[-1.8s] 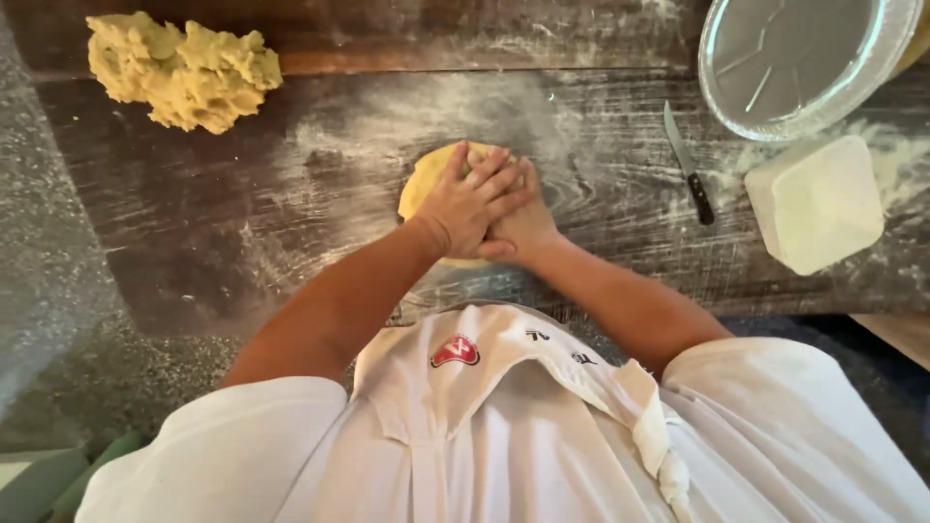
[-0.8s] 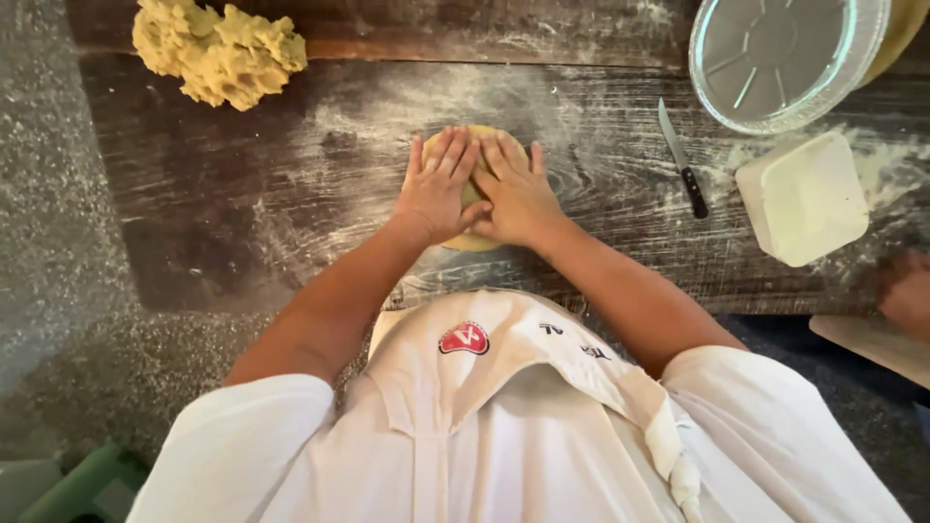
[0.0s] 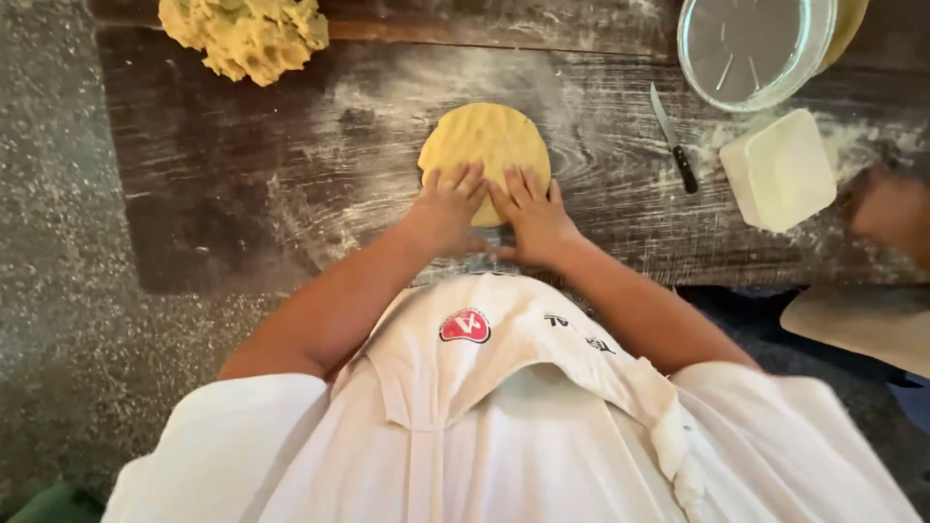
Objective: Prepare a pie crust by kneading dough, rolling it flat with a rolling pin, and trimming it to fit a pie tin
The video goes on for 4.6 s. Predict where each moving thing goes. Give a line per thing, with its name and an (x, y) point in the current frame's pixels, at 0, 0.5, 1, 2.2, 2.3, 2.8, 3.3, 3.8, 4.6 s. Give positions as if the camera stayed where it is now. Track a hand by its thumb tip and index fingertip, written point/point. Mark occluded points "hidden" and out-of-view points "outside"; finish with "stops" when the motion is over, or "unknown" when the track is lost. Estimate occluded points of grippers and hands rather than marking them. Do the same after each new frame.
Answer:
round flat yellow dough: (484, 163) (475, 159) (475, 159) (481, 165) (482, 166) (489, 170) (433, 91) (475, 174) (475, 180)
left hand: (482, 250)/(484, 189) (446, 240)/(452, 217) (426, 260)/(437, 271) (509, 176)/(518, 136) (502, 185)/(510, 148) (476, 154)/(458, 147) (398, 73)/(379, 71) (479, 183)/(475, 134) (489, 213)/(497, 156)
right hand: (498, 259)/(491, 190) (505, 254)/(497, 196) (518, 250)/(513, 227) (500, 191)/(514, 149) (531, 170)/(540, 139) (528, 196)/(539, 180) (484, 111)/(491, 100) (493, 193)/(511, 140) (484, 195)/(497, 145)

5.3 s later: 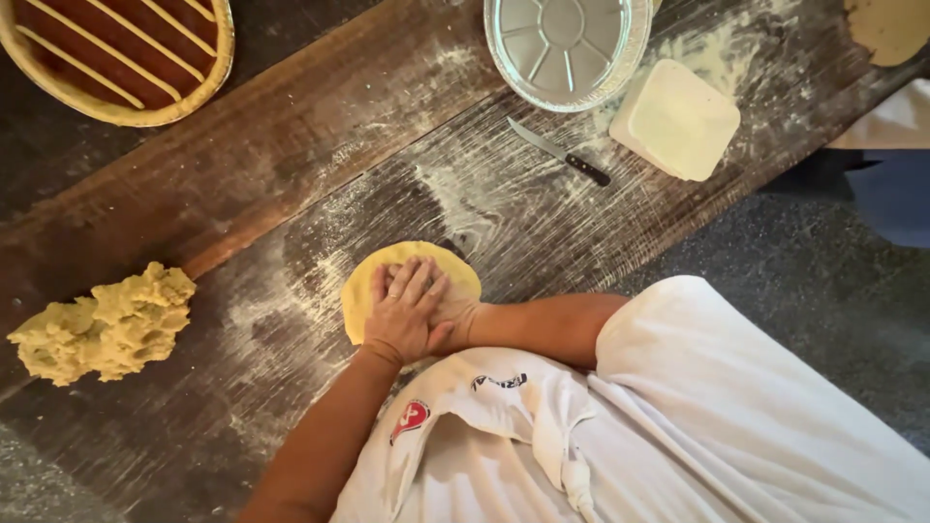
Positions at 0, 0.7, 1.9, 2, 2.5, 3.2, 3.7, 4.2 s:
round flat yellow dough: (410, 298) (412, 319) (408, 308) (411, 312) (404, 310) (391, 335) (393, 290) (395, 282)
left hand: (455, 323)/(447, 274) (447, 321)/(438, 273) (471, 347)/(473, 293) (473, 351)/(477, 296) (435, 322)/(419, 266) (359, 336)/(349, 316) (353, 290)/(340, 275) (439, 302)/(427, 258)
right hand: (441, 343)/(415, 301) (410, 357)/(377, 311) (541, 265)/(538, 254) (545, 265)/(540, 254) (456, 365)/(454, 305) (429, 334)/(438, 316) (440, 286)/(446, 270) (426, 316)/(416, 272)

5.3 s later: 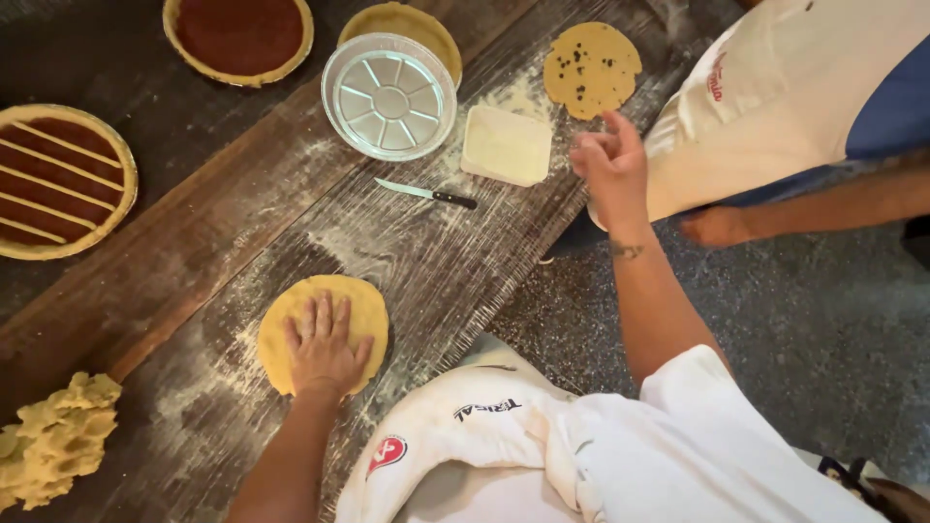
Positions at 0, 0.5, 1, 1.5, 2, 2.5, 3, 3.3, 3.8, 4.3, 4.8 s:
round flat yellow dough: (323, 337) (324, 332) (325, 334) (326, 334) (325, 334) (326, 335) (327, 336) (329, 336) (334, 331) stops
wooden rolling pin: hidden hidden hidden hidden hidden hidden hidden hidden (622, 139) (507, 168) (280, 375)
left hand: (372, 338)/(346, 300) (373, 339)/(346, 300) (370, 340)/(345, 302) (371, 340)/(346, 302) (371, 340)/(345, 302) (374, 341)/(347, 302) (375, 340)/(348, 303) (376, 339)/(350, 302) (396, 345)/(367, 302) (286, 361)/(286, 346) (169, 493)/(173, 489)
right hand: (582, 143)/(606, 113) (474, 344)/(472, 283) (471, 351)/(470, 286) (472, 350)/(470, 285) (472, 352)/(470, 285) (474, 353)/(472, 286) (475, 352)/(473, 285) (488, 278)/(486, 251) (672, 117)/(648, 106) (500, 206)/(487, 178) (359, 313)/(349, 287)

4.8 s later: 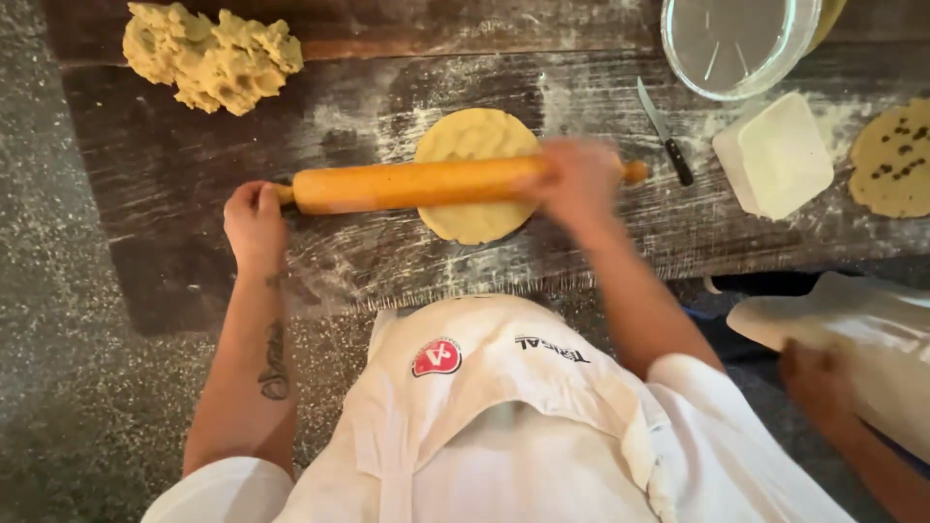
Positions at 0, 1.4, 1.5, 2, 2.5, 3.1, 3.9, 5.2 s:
wooden rolling pin: (450, 183) (428, 139) (447, 207) (455, 225) (464, 257) (441, 178) (430, 132) (658, 209)
left hand: (268, 186)/(271, 185) (236, 153)/(245, 182) (269, 218)/(274, 243) (273, 240)/(280, 255) (288, 271)/(296, 291) (251, 197)/(259, 217) (234, 164)/(245, 185) (454, 121)/(437, 116)
right hand: (523, 187)/(534, 159) (588, 74)/(596, 93) (596, 130)/(603, 151) (593, 145)/(604, 168) (601, 178)/(608, 201) (603, 95)/(605, 116) (593, 60)/(599, 75) (645, 287)/(680, 251)

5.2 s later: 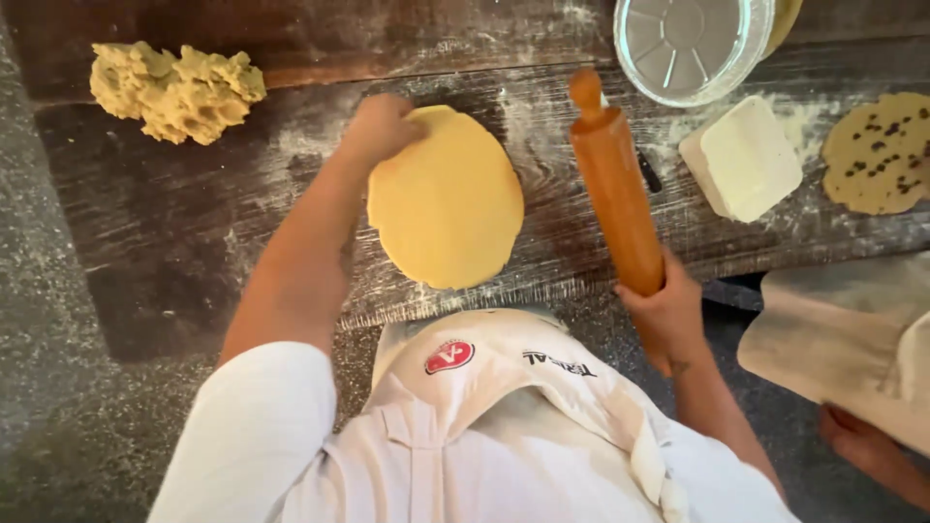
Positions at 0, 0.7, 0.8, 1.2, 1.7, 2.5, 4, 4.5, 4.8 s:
wooden rolling pin: (622, 211) (444, 225) (431, 211) (424, 194) (421, 182) (409, 181) (391, 113) (432, 235) (423, 235)
left hand: (419, 132)/(403, 128) (251, 224)/(275, 219) (239, 222)/(247, 219) (243, 193)/(246, 212) (230, 194)/(239, 218) (223, 214)/(232, 232) (193, 166)/(203, 189) (247, 276)/(261, 293) (233, 255)/(245, 272)
right hand: (611, 290)/(647, 252) (485, 257)/(473, 203) (476, 237)/(468, 187) (589, 137)/(591, 157) (577, 105)/(584, 129) (555, 113)/(561, 134) (548, 65)/(560, 51) (569, 177)/(575, 192) (563, 154)/(570, 172)

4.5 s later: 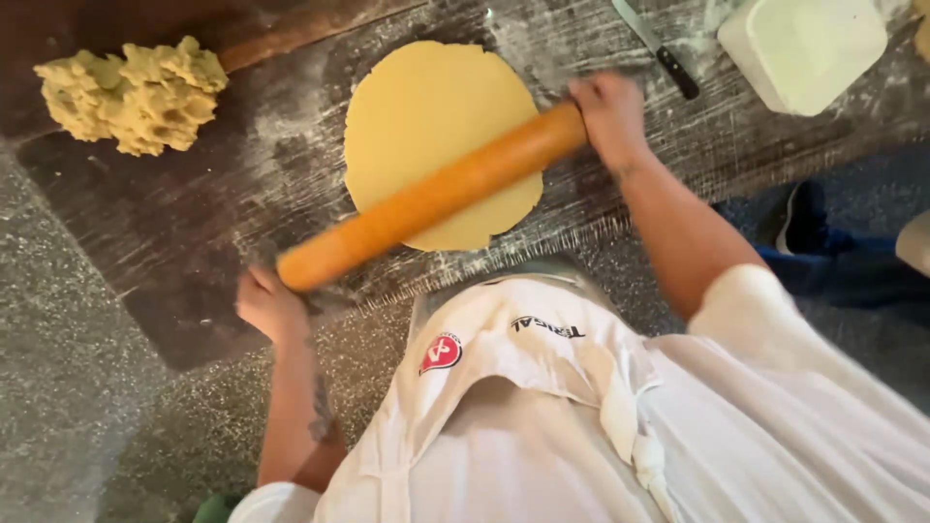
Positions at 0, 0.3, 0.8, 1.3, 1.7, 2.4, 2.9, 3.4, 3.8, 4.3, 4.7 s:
round flat yellow dough: (443, 145) (443, 145) (443, 145) (443, 145) (439, 160) (405, 166) (424, 157) stops
wooden rolling pin: (433, 196) (423, 199) (463, 264) (516, 125) (599, 130) (520, 137) (433, 176) (399, 83) (393, 91) (419, 193) (418, 218)
left hand: (258, 276)/(276, 289) (237, 259)/(255, 272) (295, 320)/(315, 339) (330, 117)/(311, 84) (385, 105)/(384, 101) (359, 201)/(357, 193) (225, 251)/(228, 248) (189, 130)/(204, 160) (195, 151)/(212, 179) (250, 248)/(261, 260) (253, 275)/(267, 291)
right hand: (576, 96)/(585, 113) (565, 70)/(576, 89) (596, 164)/(608, 174) (557, 199)/(580, 132) (600, 215)/(637, 163) (555, 208)/(568, 140) (478, 179)/(463, 140) unknown

